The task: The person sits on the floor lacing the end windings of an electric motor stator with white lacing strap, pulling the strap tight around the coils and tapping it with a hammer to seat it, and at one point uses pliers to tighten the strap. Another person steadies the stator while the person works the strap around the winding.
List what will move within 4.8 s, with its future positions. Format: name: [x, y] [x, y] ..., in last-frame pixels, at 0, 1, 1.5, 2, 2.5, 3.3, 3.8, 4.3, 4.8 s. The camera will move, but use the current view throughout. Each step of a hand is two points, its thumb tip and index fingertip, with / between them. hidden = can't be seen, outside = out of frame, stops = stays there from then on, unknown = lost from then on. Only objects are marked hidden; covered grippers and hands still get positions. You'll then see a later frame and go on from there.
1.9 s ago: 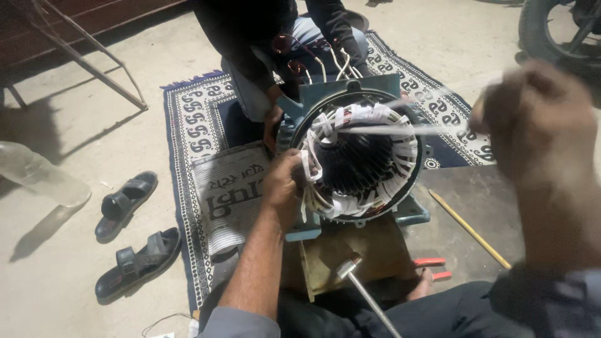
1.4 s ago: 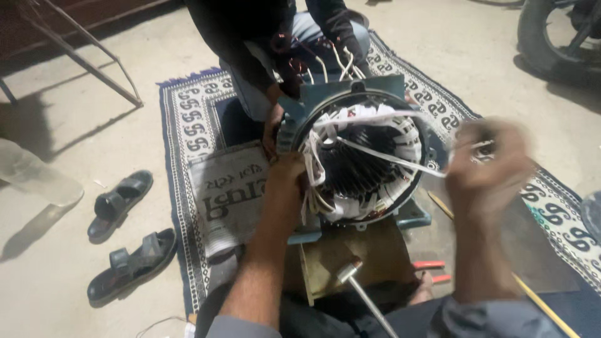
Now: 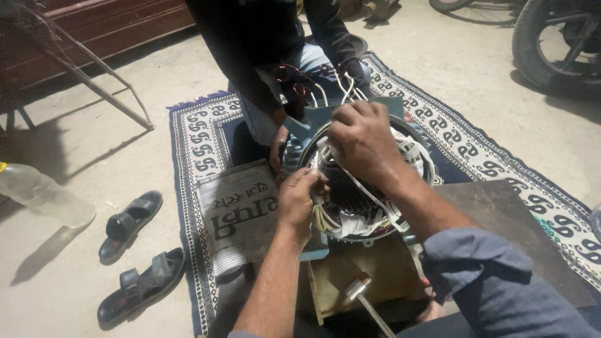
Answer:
white lacing strap: [362, 188] [343, 191] [353, 183] [357, 191] [360, 202] [359, 219] [397, 224] [379, 207] [330, 193]
metal hammer: [372, 311] [372, 311] [372, 311] [372, 311] [372, 311] [372, 311] [372, 311] [382, 313] [338, 183]
left hand: [314, 171]/[324, 179] [327, 175]/[325, 140] [332, 165]/[317, 137] [322, 170]/[316, 150] [320, 174]/[319, 152] [320, 174]/[320, 150] [354, 215]/[351, 211] [363, 210]/[354, 220] [370, 227]/[365, 230]
right hand: [330, 136]/[339, 137] [351, 210]/[349, 212] [363, 195]/[352, 206] [388, 240]/[386, 252] [380, 278]/[378, 287] [372, 315]/[386, 312] [460, 268]/[470, 252] [394, 309]/[401, 296] [341, 190]/[364, 179]

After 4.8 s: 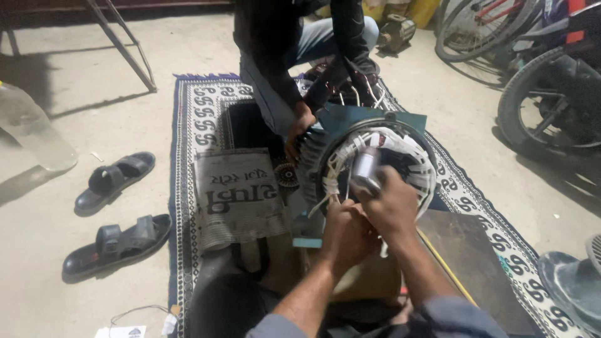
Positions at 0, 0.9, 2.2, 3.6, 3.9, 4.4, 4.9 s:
white lacing strap: [347, 188] hidden [347, 184] [348, 156] [340, 162] [335, 160] [333, 157]
metal hammer: [368, 177] [335, 161] [359, 165] [382, 253] [374, 216] [394, 210] [362, 197]
left hand: [378, 225]/[373, 227] [374, 224]/[376, 214] [376, 221]/[369, 229] [335, 89]/[330, 98] [342, 96]/[337, 107] [327, 90]/[325, 98] [325, 88]/[324, 94]
right hand: [357, 187]/[378, 183] [330, 166]/[352, 143] [355, 164]/[349, 149] [357, 274]/[347, 277] [343, 228]/[337, 236] [367, 218]/[345, 224] [331, 212]/[328, 218]

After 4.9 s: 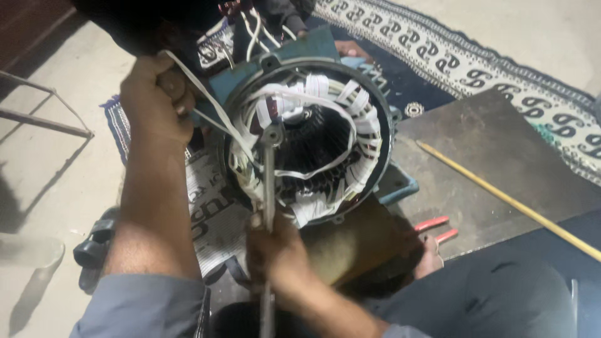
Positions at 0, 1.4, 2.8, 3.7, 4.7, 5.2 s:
white lacing strap: [239, 141] [239, 141] [308, 228] [321, 192] [310, 208] [326, 194]
metal hammer: [269, 202] [286, 215] [350, 328] stops
left hand: [162, 58]/[163, 71] [156, 53]/[157, 70] [324, 250]/[324, 256] [252, 182]/[236, 170] [251, 173]/[232, 162] [297, 201]/[294, 169]
right hand: [258, 222]/[258, 231] [297, 201]/[271, 227] [351, 212]/[345, 198] [329, 245]/[324, 236] [310, 252]/[307, 249] [370, 264]/[346, 248]

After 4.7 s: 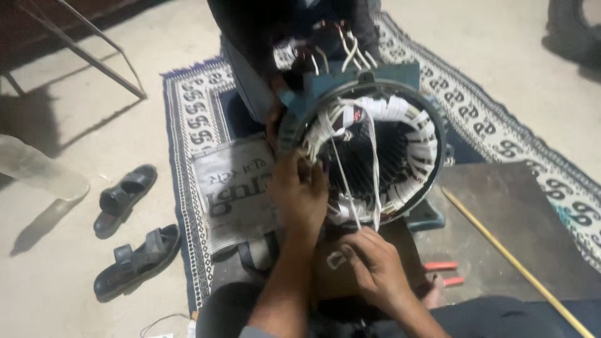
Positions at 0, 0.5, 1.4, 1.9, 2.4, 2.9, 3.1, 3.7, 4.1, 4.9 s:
white lacing strap: [355, 211] [388, 198] [342, 128] [358, 179] [383, 196] [316, 226] [317, 227] [320, 230] [318, 232] [321, 246]
left hand: [316, 167]/[306, 152] [350, 201]/[361, 172] [366, 199]/[360, 194] [358, 198]/[351, 196] [356, 202]/[347, 198] [354, 202]/[341, 201] [355, 201]/[344, 198] [358, 205]/[346, 201] [356, 201]/[344, 203] [356, 203]/[346, 206]
right hand: [345, 249]/[343, 245] [409, 266]/[394, 246] [335, 159]/[338, 160] [352, 146]/[344, 146] [426, 148]/[393, 136] [395, 154]/[384, 147] [355, 136]/[344, 139] [346, 135]/[342, 137] [364, 147]/[358, 144] [451, 190]/[454, 187]

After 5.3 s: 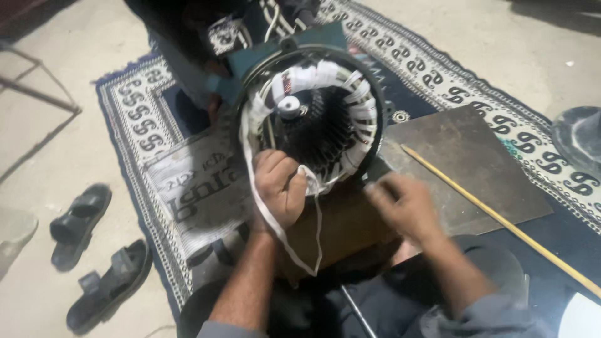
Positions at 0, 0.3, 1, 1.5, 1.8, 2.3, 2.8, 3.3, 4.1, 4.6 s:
white lacing strap: [280, 233] [284, 234] [298, 256] [281, 233] [282, 237] [284, 236] [282, 232] [282, 229] [279, 223] [276, 219]
long wooden stick: [512, 228] [512, 228] [516, 220] [464, 186] [465, 150] [417, 119] [394, 84] [310, 88] [278, 90] [266, 98]
left hand: [300, 172]/[296, 176] [304, 176]/[297, 180] [293, 189]/[285, 191] [303, 177]/[293, 180] stops
right hand: [367, 192]/[377, 191] [413, 195]/[416, 188] [507, 235]/[518, 228] [481, 204]/[488, 197] [493, 178]/[491, 159] [465, 122]/[467, 116] [453, 75]/[461, 71] [371, 52]/[380, 52] [325, 68]/[320, 66] [345, 73]/[346, 67]

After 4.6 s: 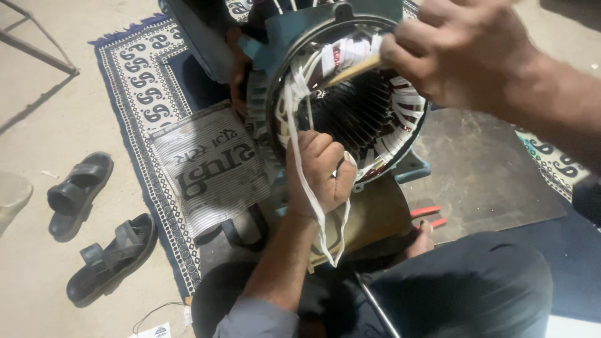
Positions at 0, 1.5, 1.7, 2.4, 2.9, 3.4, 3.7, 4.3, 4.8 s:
white lacing strap: [316, 205] [313, 192] [314, 196] [303, 210] [295, 216] [295, 215] [296, 217] stops
long wooden stick: [359, 69] [330, 50] [454, 93] [530, 193] stops
left hand: [347, 161]/[335, 165] [350, 162]/[339, 163] [349, 157]/[337, 164] [331, 146]/[329, 152] [319, 144]/[321, 155] [325, 145]/[324, 155] [324, 150]/[325, 158] [330, 156]/[326, 162] [331, 156]/[328, 165]
right hand: [410, 51]/[414, 45] [359, 66]/[373, 21] [451, 98]/[479, 90] [360, 119]/[351, 118] [320, 85]/[322, 92] [317, 86]/[326, 90] [320, 92]/[324, 93] [441, 121]/[434, 121] [415, 221]/[415, 210]

